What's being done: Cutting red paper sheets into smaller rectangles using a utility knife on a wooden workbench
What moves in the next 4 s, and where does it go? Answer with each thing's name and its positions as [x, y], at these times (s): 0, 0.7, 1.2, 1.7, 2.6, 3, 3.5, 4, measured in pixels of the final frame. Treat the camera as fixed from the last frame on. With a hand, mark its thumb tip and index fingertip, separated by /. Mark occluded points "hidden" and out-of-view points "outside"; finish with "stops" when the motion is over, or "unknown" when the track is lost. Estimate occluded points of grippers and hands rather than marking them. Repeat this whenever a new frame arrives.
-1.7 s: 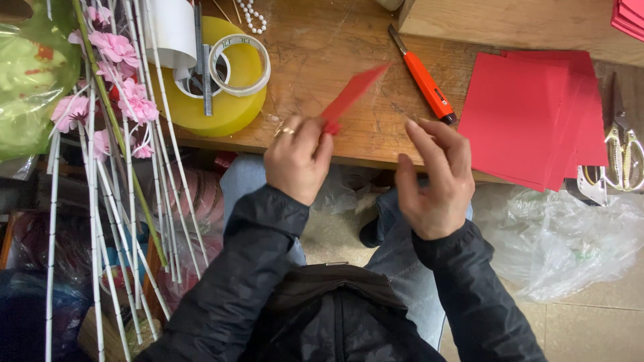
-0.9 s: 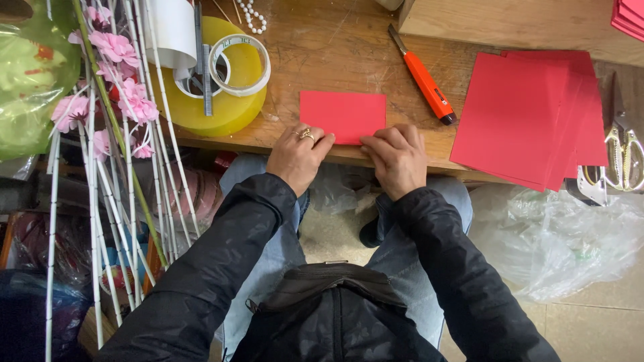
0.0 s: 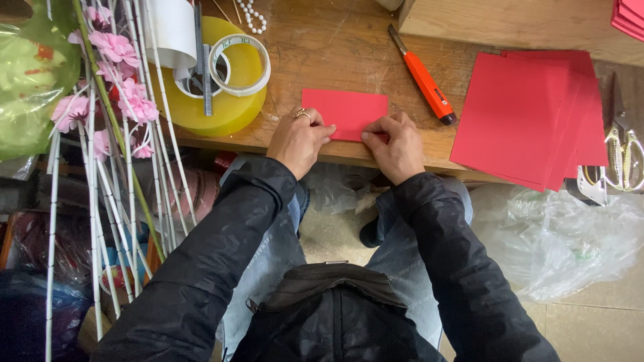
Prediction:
small folded red paper sheet: [344, 115] [344, 115] [344, 115] [344, 115] [336, 142] [358, 121] [379, 128] [376, 123]
left hand: [334, 139]/[334, 136] [337, 171]/[332, 129] [332, 184]/[330, 127] [348, 195]/[356, 130] [320, 151]/[320, 154] [341, 153]/[336, 145] [350, 162]/[337, 150] [339, 147]/[340, 146]
right hand: [365, 135]/[367, 131] [343, 153]/[338, 133] [376, 157]/[377, 135] [378, 158]/[379, 133] [379, 167]/[380, 149] [413, 154]/[422, 122] [414, 158]/[430, 143] [397, 161]/[405, 148]

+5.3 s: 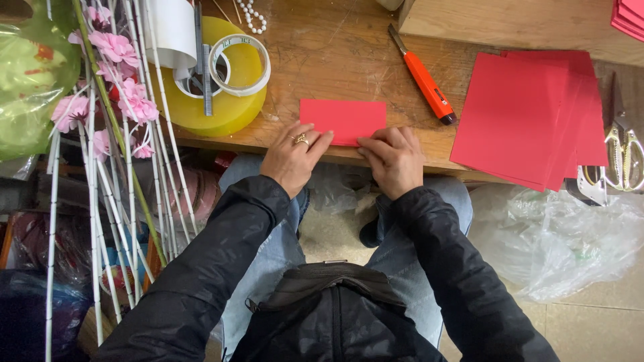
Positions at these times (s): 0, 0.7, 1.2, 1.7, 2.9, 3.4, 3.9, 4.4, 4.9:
small folded red paper sheet: [343, 123] [343, 121] [343, 121] [342, 121] [343, 124] [328, 132] [341, 116] [352, 124] [344, 131]
left hand: [318, 145]/[331, 135] [326, 138]/[325, 134] [326, 140]/[327, 135] [324, 168]/[325, 131] [317, 173]/[281, 151] [326, 149]/[312, 146] [345, 141]/[340, 138] [342, 130]/[341, 126] [331, 153]/[340, 142]
right hand: [360, 147]/[362, 140] [361, 134]/[363, 128] [360, 137]/[362, 132] [336, 153]/[334, 133] [372, 162]/[377, 136] [386, 171]/[396, 142] [360, 147]/[346, 126] [379, 141]/[384, 124] [367, 149]/[362, 147]

